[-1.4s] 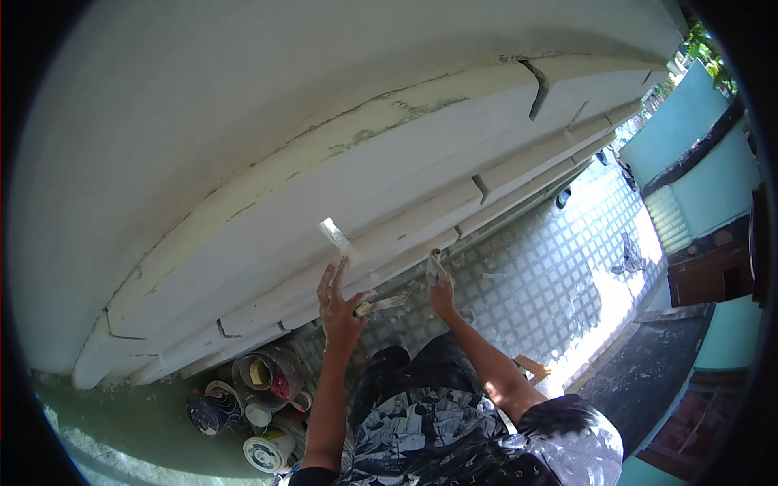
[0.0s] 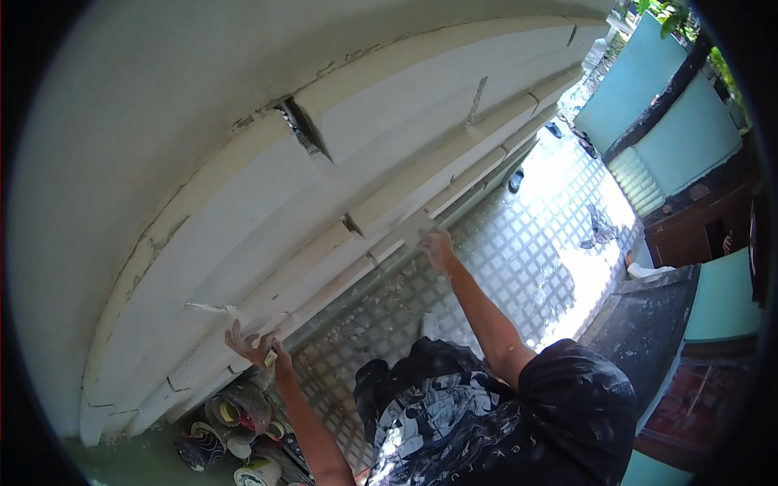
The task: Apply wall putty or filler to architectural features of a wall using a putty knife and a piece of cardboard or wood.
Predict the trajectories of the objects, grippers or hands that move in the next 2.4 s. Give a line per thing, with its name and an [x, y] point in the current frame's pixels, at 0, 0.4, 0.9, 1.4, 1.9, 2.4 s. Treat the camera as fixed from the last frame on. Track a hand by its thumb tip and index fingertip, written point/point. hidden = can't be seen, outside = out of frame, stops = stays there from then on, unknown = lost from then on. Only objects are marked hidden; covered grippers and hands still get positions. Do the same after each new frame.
flat putty-covered spreader card: [419, 231] [409, 232] [473, 189] [457, 188] [459, 189] [447, 198]
right hand: [420, 232]/[417, 225] [417, 229]/[414, 221] [459, 190]/[466, 182] [447, 191]/[451, 182] [446, 194]/[450, 184] [439, 207]/[442, 194]

